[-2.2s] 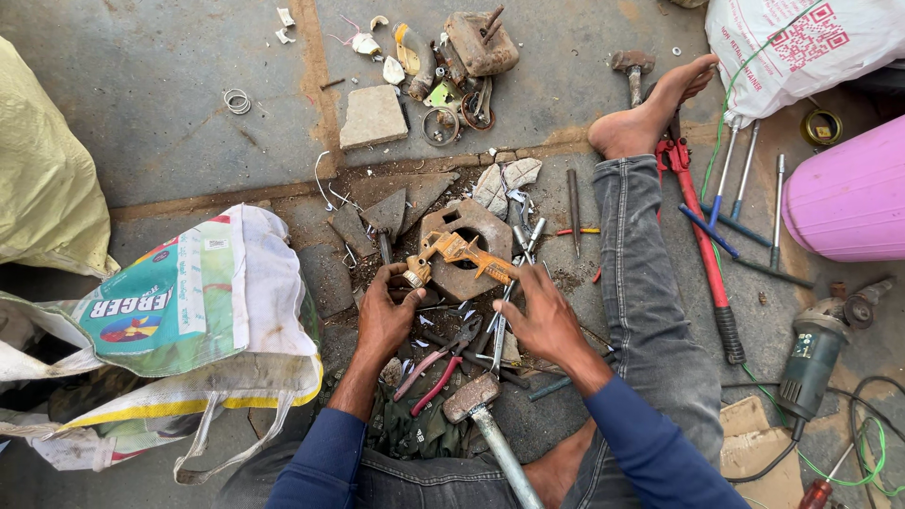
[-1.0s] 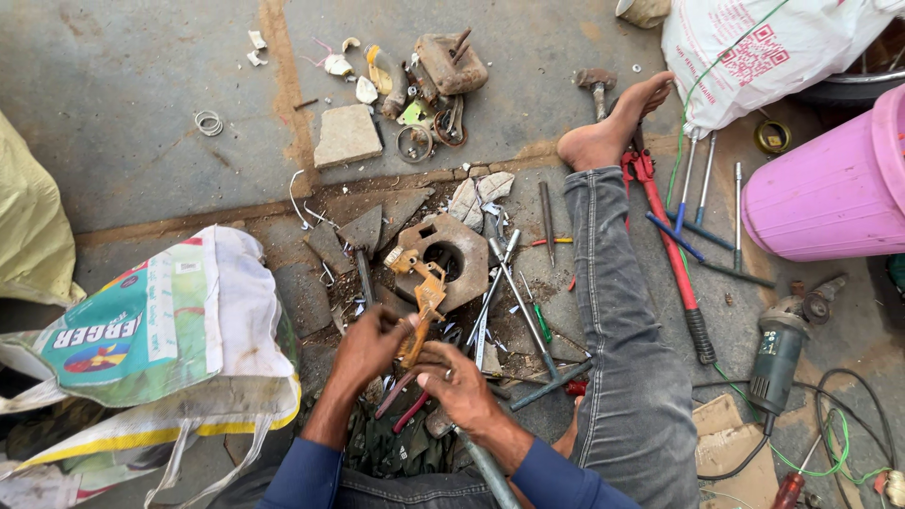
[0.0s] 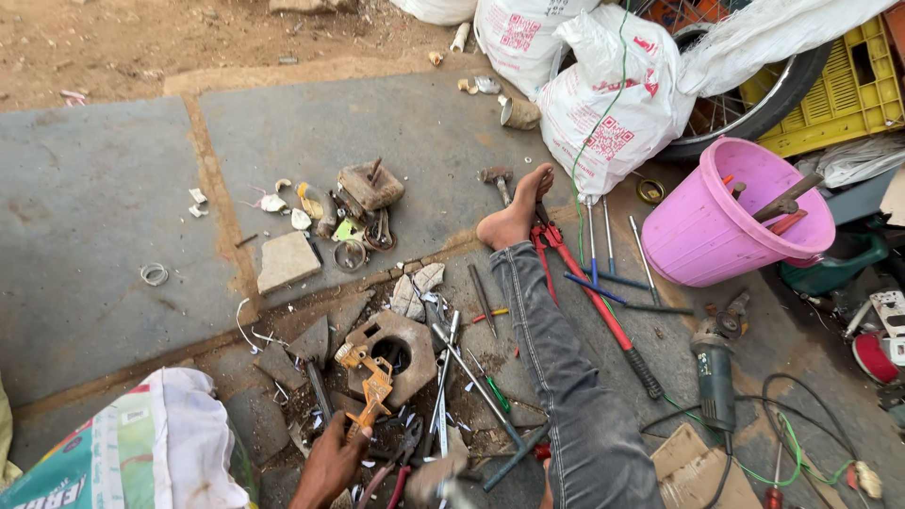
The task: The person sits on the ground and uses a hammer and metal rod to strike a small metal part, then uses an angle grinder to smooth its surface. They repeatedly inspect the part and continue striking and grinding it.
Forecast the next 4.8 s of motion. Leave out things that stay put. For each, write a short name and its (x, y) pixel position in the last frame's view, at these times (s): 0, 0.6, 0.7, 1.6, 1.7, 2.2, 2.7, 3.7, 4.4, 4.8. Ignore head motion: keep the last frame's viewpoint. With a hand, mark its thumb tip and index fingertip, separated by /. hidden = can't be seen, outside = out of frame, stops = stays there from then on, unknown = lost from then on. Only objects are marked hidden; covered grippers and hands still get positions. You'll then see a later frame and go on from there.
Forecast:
rusty orange metal bracket: (375, 387) (377, 394) (377, 389) (374, 364) (374, 381) (378, 376) (376, 380) (373, 382) (356, 394) (330, 421)
hammer with silver pipe handle: (450, 489) (469, 281) (466, 275) stops
left hand: (369, 425)/(345, 416) (387, 409)/(352, 398) (390, 398)/(357, 389) (379, 348)/(366, 334) (377, 398)/(368, 381) (385, 413)/(378, 381) (359, 425)/(360, 397) (356, 444)/(345, 414) (370, 458)/(340, 423) (352, 477)/(344, 440)
right hand: (492, 197)/(553, 154) (453, 282)/(460, 289) (445, 269)/(454, 278) (585, 297)/(598, 282) (635, 315)/(648, 290) (811, 471)/(841, 446) (685, 374)/(691, 342) outside outside (577, 477)/(576, 454)

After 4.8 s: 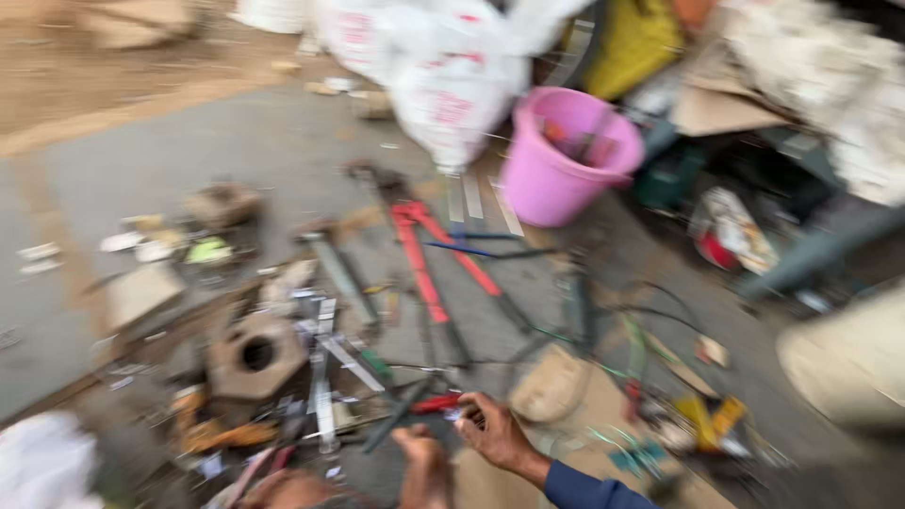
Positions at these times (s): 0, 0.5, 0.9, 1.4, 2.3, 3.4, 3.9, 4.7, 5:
rusty orange metal bracket: (212, 431) (212, 431) (212, 431) (212, 431) (212, 431) (212, 431) (212, 431) (213, 401) (255, 362)
dark green angle grinder: (578, 300) (576, 296) (570, 288) (543, 264) (374, 345) (411, 346) (418, 347) (424, 355) (419, 359)
left hand: (247, 478)/(238, 448) (429, 435)/(414, 417) outside/(116, 504) (201, 507)/(189, 484) (436, 405)/(420, 397) (452, 422)/(442, 414) (303, 429)/(280, 448) (277, 410)/(226, 403) (284, 401)/(256, 383)
right hand: (460, 419)/(459, 399) (574, 332)/(599, 316) (544, 310)/(572, 305) (544, 279)/(531, 268) (381, 361)/(374, 353) (442, 312)/(408, 356) (443, 306)/(412, 346) (448, 312)/(417, 353) (440, 318)/(414, 355)

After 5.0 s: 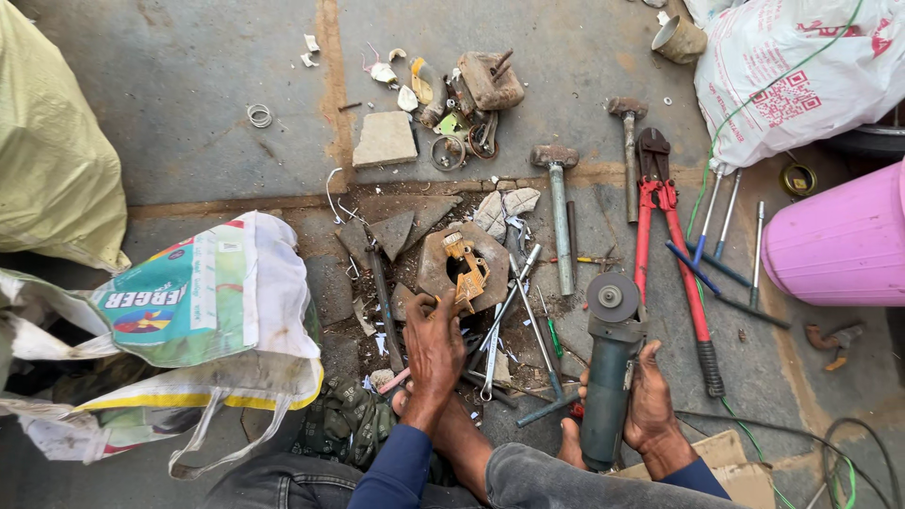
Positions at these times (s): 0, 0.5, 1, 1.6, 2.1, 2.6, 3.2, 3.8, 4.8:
rusty orange metal bracket: (467, 277) (447, 271) (452, 298) (457, 305) stops
dark green angle grinder: (611, 368) (590, 371) (573, 356) (544, 324) stops
left hand: (455, 318)/(444, 289) (432, 306)/(434, 328) (441, 338)/(422, 336) (448, 344)/(429, 338) (452, 340)/(434, 342) (454, 341)/(438, 352) (454, 340)/(437, 347) stops
right hand: (660, 343)/(598, 354) (595, 365)/(576, 368) (563, 366)/(564, 352) (523, 344)/(546, 302) (520, 342)/(538, 314) (518, 345)/(537, 308) (519, 346)/(538, 308) (517, 346)/(546, 301) (521, 345)/(553, 297)

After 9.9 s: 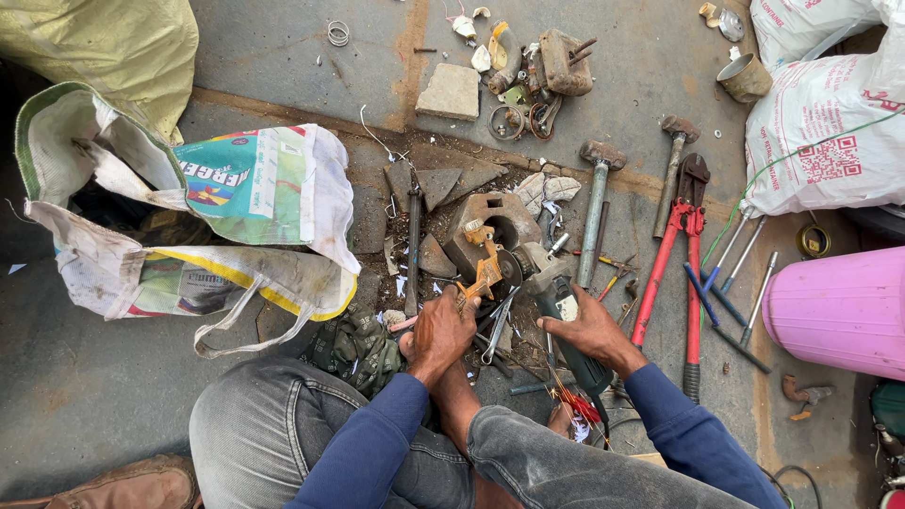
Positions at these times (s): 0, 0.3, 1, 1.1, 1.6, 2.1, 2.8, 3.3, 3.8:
dark green angle grinder: (560, 305) (560, 306) (591, 317) (597, 318) (578, 319) (551, 305) (547, 304) stops
left hand: (477, 302)/(457, 300) (477, 300)/(457, 299) (467, 294)/(462, 310) (468, 293)/(468, 309) (462, 294)/(447, 303) (462, 296)/(443, 289) stops
right hand: (543, 324)/(573, 287) (544, 325)/(576, 288) (606, 301)/(582, 303) (632, 292)/(587, 310) (598, 300)/(570, 313) (531, 312)/(555, 290) (528, 308)/(552, 294) (529, 307)/(564, 283) (531, 307)/(560, 288)

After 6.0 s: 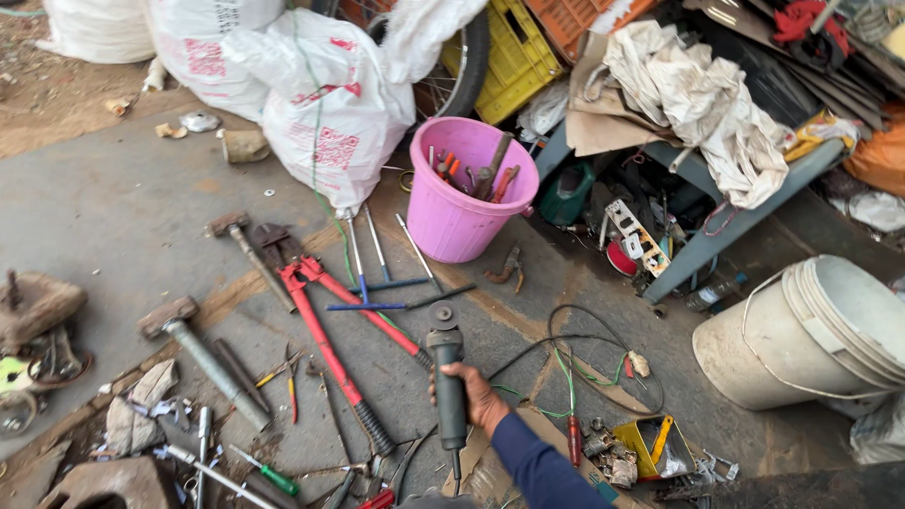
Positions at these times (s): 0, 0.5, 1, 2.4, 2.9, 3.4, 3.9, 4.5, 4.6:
dark green angle grinder: (448, 375) (498, 343) (493, 339) (480, 344) stops
right hand: (438, 359)/(425, 365) (475, 333)/(481, 335) (469, 325)/(481, 323) outside/(255, 506) outside outside outside outside outside

